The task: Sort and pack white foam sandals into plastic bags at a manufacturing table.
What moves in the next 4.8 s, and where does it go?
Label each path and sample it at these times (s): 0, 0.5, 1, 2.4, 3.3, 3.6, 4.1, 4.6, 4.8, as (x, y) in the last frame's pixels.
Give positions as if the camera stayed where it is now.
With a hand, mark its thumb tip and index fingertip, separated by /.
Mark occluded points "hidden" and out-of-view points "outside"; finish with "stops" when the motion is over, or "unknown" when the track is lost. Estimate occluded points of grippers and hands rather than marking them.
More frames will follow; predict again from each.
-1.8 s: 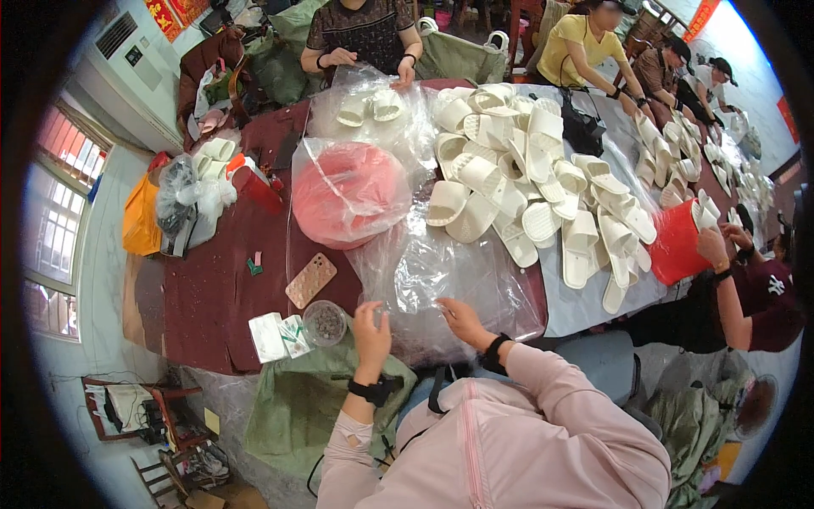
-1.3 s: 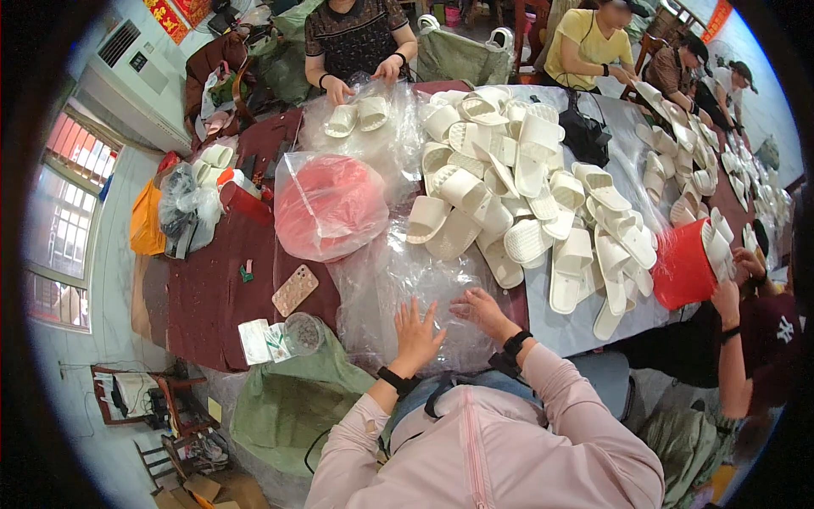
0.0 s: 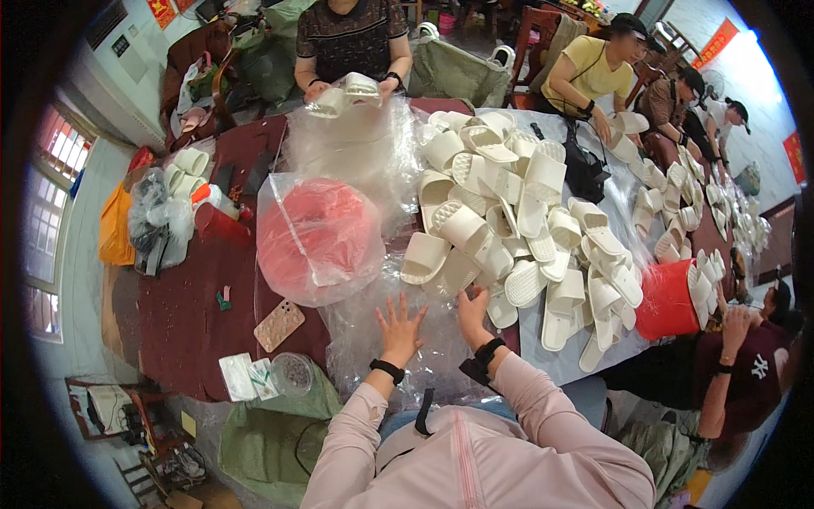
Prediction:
white foam sandal: (455, 271) (450, 254) (465, 277) (442, 362) (462, 346) (451, 353) (446, 350) (426, 346) (426, 338)
white foam sandal: (425, 257) (417, 230) (432, 263) hidden (447, 311) (447, 311) (447, 311) (440, 315) (446, 311)
left hand: (423, 341)/(428, 304) (422, 346)/(424, 306) (417, 324)/(412, 289) (407, 368)/(402, 354) (406, 370)/(404, 346) (405, 371)/(401, 351) (399, 386)/(400, 364) (398, 382)/(403, 358) (401, 378)/(405, 356)
right hand: (459, 290)/(472, 284) (459, 254)/(457, 261) (470, 290)/(462, 291) (469, 377)/(470, 351) (484, 363)/(480, 344) (476, 356)/(472, 338) (458, 347)/(451, 346) (444, 355)/(457, 342) (448, 329)/(445, 330)

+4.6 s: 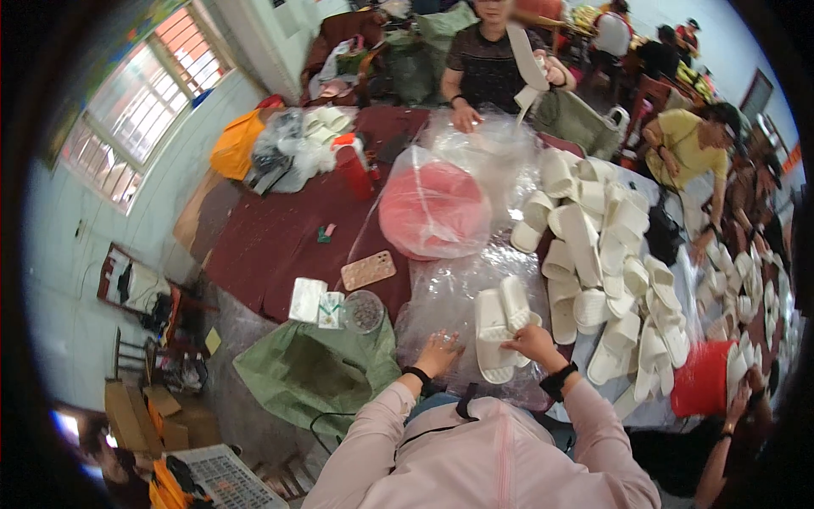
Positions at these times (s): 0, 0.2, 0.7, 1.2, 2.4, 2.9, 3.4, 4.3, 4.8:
white foam sandal: (492, 336) (496, 327) (501, 345) (510, 337) (532, 342) (530, 348) (528, 353) (543, 312) (533, 308)
white foam sandal: (515, 312) (522, 309) (518, 309) (524, 302) (528, 310) (538, 330) (547, 350) (542, 298) (538, 295)
clear plastic bag: (460, 312) (460, 312) (460, 312) (460, 312) (460, 312) (477, 315) (470, 315) (496, 322) (522, 320)
left hand: (449, 366)/(464, 346) (453, 364)/(466, 346) (462, 353)/(471, 342) (472, 347)/(476, 338) (483, 343)/(484, 336) (489, 347)/(492, 338) (497, 332)/(503, 320) (538, 347)/(550, 332) (536, 367)/(549, 341)
right hand: (505, 348)/(519, 344) (519, 324)/(513, 328) (523, 331)/(520, 322) (526, 333)/(533, 315) (541, 334)/(537, 329) unknown

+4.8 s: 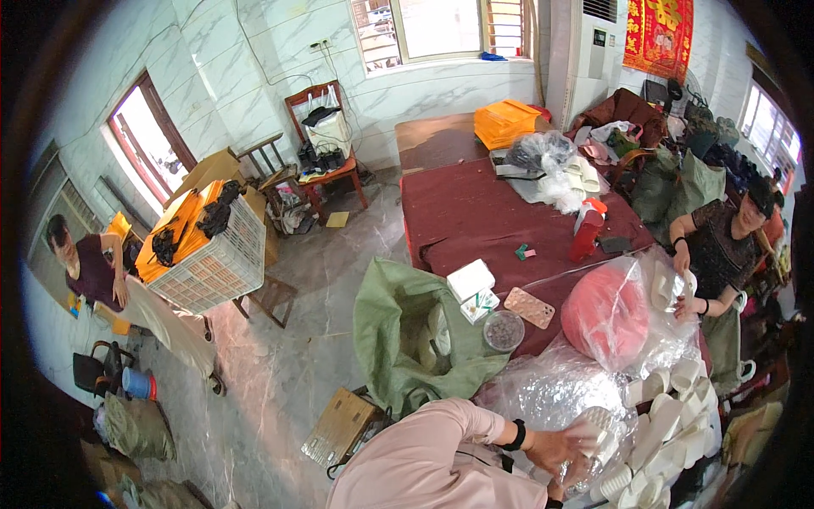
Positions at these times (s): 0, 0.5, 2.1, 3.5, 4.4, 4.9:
white foam sandal: (590, 440) (588, 426) (592, 455) (413, 341) hidden hidden
white foam sandal: (602, 435) (600, 418) (600, 439) (426, 347) hidden hidden
clear plastic bag: (588, 439) (587, 429) (584, 465) (423, 341) hidden hidden
left hand: (558, 479)/(583, 469) (573, 443)/(576, 424) (593, 467)/(599, 465) (401, 400)/(403, 395) outside unknown
right hand: (580, 456)/(586, 452) (585, 447)/(592, 445) (590, 487)/(599, 472) (441, 352)/(449, 343) (501, 445)/(520, 436) (523, 463)/(542, 454)

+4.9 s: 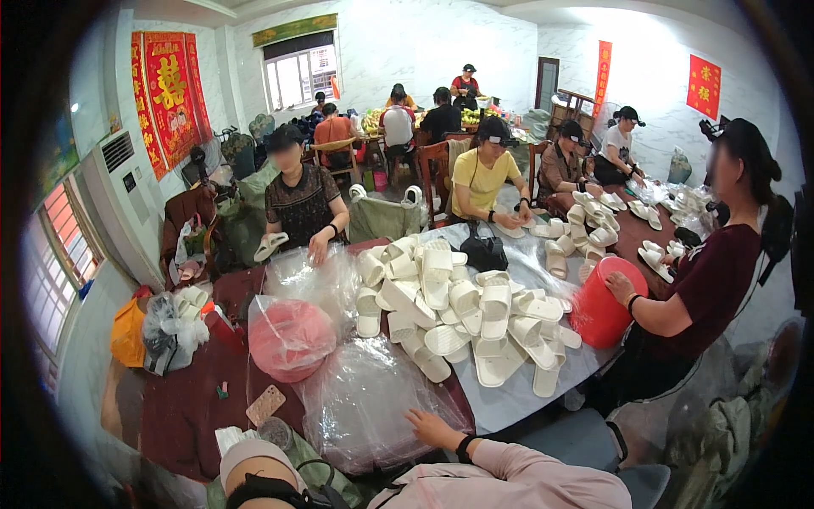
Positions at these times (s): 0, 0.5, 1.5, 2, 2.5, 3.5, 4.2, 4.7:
right hand: (414, 430)/(406, 414) (419, 430)/(407, 414) (411, 440)/(404, 426) (422, 442)/(411, 431) (437, 453)/(430, 446) (417, 440)/(407, 429) stops

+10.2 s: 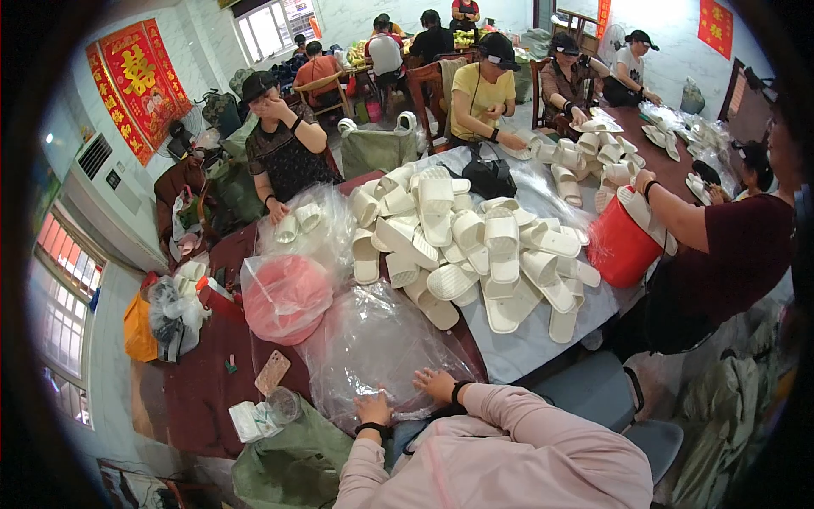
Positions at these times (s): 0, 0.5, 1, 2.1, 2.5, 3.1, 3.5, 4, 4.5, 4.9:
white foam sandal: (502, 247) (502, 247) (502, 247) (502, 247) (507, 244) (478, 236) (420, 306) (400, 334) (428, 319) (408, 309)
white foam sandal: hidden hidden hidden hidden hidden (469, 216) (393, 315) (383, 329) (404, 334) (404, 336)
right hand: (438, 400)/(413, 380) (437, 398)/(414, 381) (435, 397)/(413, 380) (501, 276)/(514, 267) (506, 267)/(516, 267) (493, 261)/(495, 251) (447, 327)/(444, 313) (427, 349)/(426, 341) (455, 335)/(457, 326) (437, 317)/(441, 307)

